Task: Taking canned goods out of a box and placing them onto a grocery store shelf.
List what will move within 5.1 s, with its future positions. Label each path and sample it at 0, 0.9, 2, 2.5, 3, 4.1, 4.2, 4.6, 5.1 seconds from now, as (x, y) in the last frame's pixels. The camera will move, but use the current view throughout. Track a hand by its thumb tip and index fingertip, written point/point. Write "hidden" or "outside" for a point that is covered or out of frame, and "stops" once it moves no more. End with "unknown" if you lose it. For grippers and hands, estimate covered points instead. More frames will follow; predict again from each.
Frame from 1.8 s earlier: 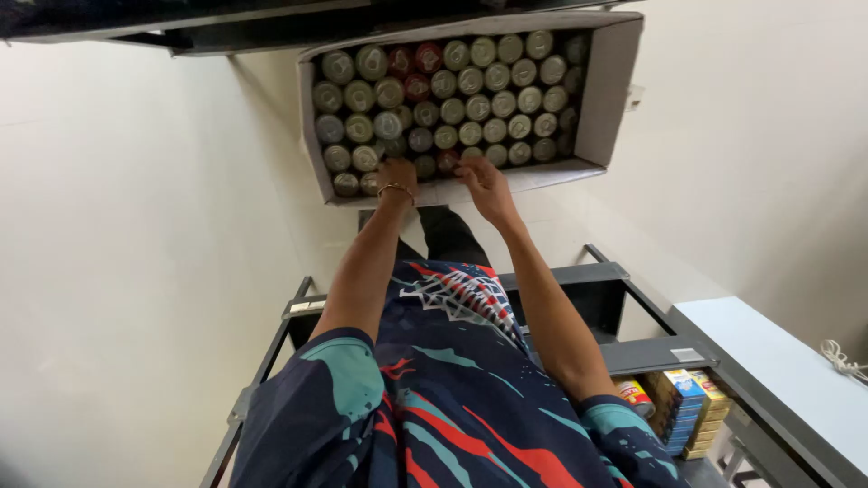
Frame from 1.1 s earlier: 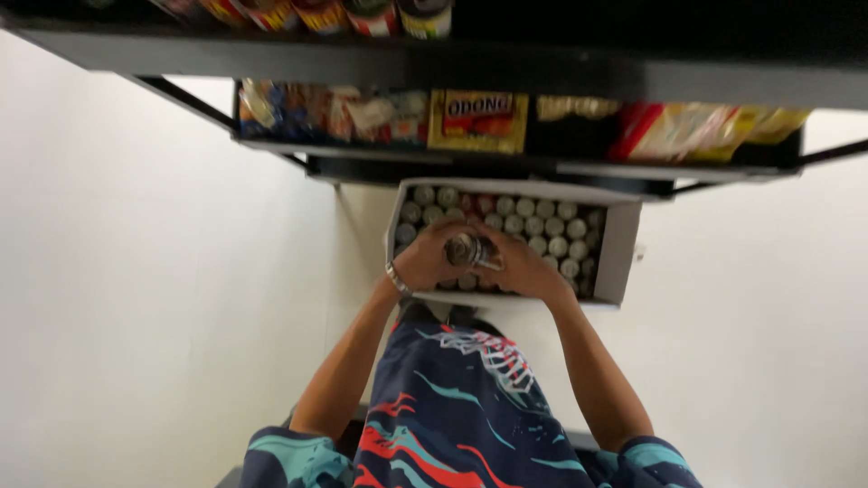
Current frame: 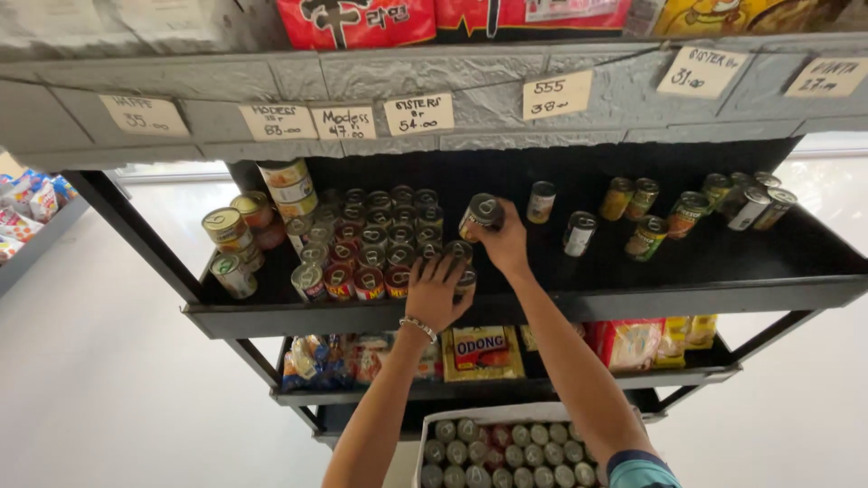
dark-lidded can with yellow label: (481, 217) (462, 239) hidden (456, 223) stops
left hand: (471, 287)/(463, 258) (476, 296)/(467, 266) outside/(476, 476) unknown
right hand: (469, 223)/(490, 201) (470, 244)/(480, 239) outside/(502, 483) unknown

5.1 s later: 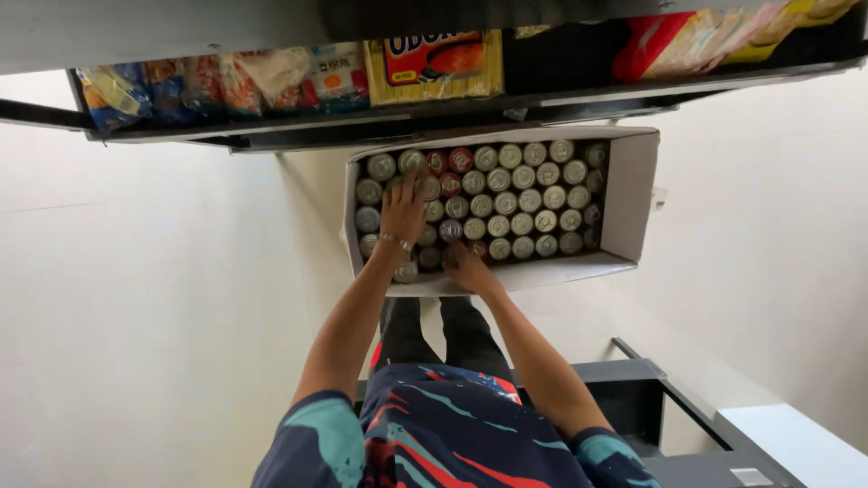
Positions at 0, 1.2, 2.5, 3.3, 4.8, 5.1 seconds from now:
yellow-green sardine can: hidden (473, 203) outside outside outside outside
left hand: (422, 202)/(425, 175) (407, 235)/(404, 141) outside outside outside unknown
right hand: (446, 262)/(449, 239) (461, 233)/(465, 141) outside outside outside unknown

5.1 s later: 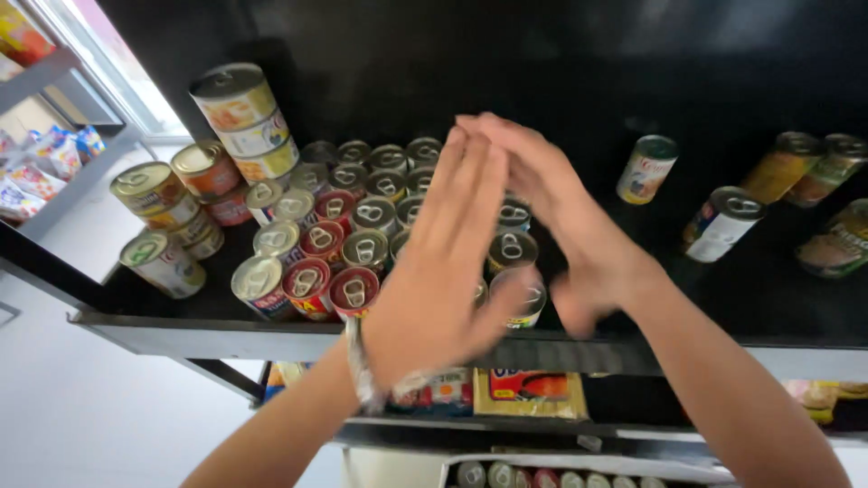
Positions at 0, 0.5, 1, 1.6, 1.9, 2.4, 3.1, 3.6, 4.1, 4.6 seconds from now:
lime green can: hidden hidden hidden hidden hidden hidden outside outside (648, 353) (542, 254)
left hand: (523, 257)/(488, 136) (549, 474)/(469, 279) outside/(539, 346) outside outside/(767, 460) (488, 487)/(487, 466) outside/(517, 486) outside (589, 383)/(570, 288) (485, 301)/(494, 247)
right hand: (560, 291)/(493, 124) (510, 180)/(437, 130) (549, 207)/(511, 153) outside outside outside outside outside/(595, 487) (603, 379)/(696, 291) (515, 276)/(554, 219)

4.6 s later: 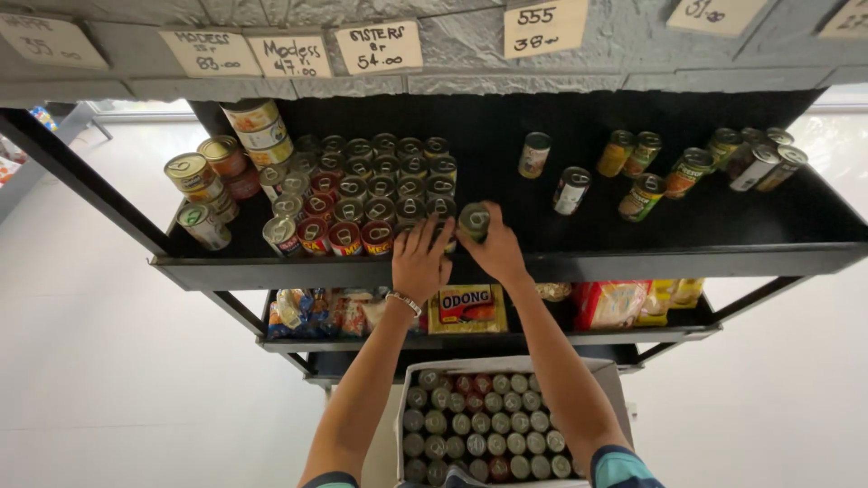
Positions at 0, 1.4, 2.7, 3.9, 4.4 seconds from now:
lime green can: (473, 222) hidden (438, 229) (438, 229) hidden
green can with gold lid: hidden hidden (494, 221) (416, 182) (416, 182)
left hand: (441, 248)/(446, 217) (425, 425)/(414, 406) (434, 238)/(430, 210) (431, 267)/(432, 246) (418, 446)/(410, 429)
right hand: (459, 235)/(481, 203) (481, 456)/(480, 442) (485, 243)/(525, 196) (435, 221)/(455, 191) (425, 424)/(425, 393)

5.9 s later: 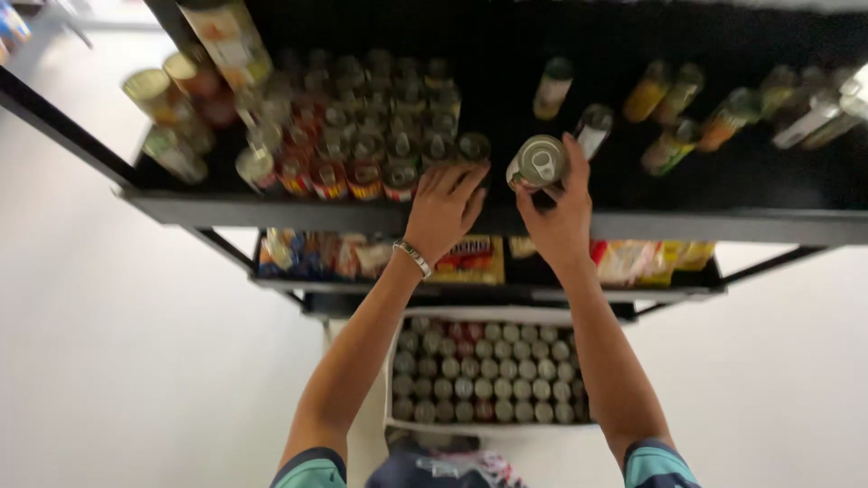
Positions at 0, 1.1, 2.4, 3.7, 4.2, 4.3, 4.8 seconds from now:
pull-tab can with silver lid: (537, 163) (455, 114) stops
white-labelled can with dark lid: hidden hidden hidden (520, 71) (474, 87) (472, 98) hidden
left hand: (484, 198)/(484, 170) (478, 224)/(482, 195) (437, 418)/(431, 399) (447, 138)/(448, 92) (459, 152)/(462, 121) (461, 151)/(464, 119) (458, 186)/(462, 150)
right hand: (521, 187)/(566, 140) (490, 144)/(506, 126) (463, 420)/(467, 384) (509, 89)/(532, 54) (465, 99)/(483, 78) (462, 98)/(471, 87) (480, 95)/(504, 75)

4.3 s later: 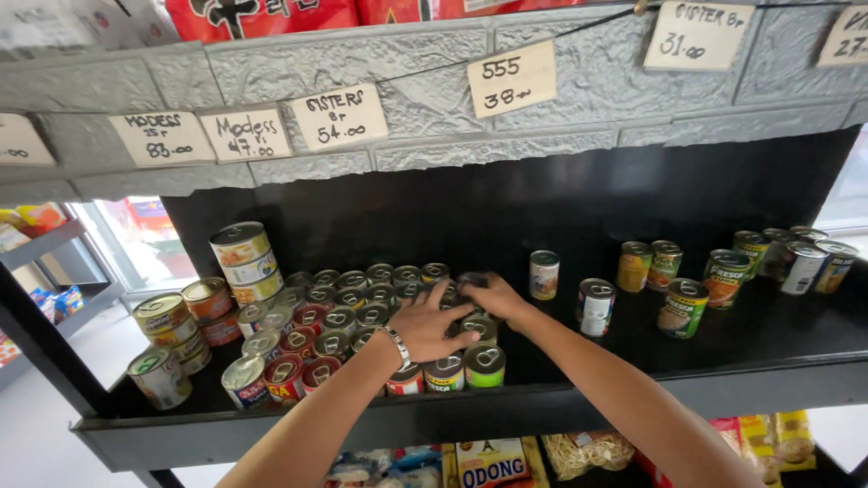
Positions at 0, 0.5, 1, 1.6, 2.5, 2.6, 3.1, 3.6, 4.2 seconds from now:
white-labelled can with dark lid: (472, 286) hidden hidden hidden hidden hidden (452, 279) stops
green sardine can: hidden hidden hidden hidden outside outside outside (545, 323) (457, 239)
left hand: (475, 338)/(470, 306) (483, 379)/(478, 339) outside outside outside outside outside (425, 322)/(421, 281) (432, 319)/(428, 288)
right hand: (462, 287)/(468, 276) (480, 282)/(496, 262) outside outside outside outside outside (542, 352)/(561, 291) (447, 243)/(470, 217)

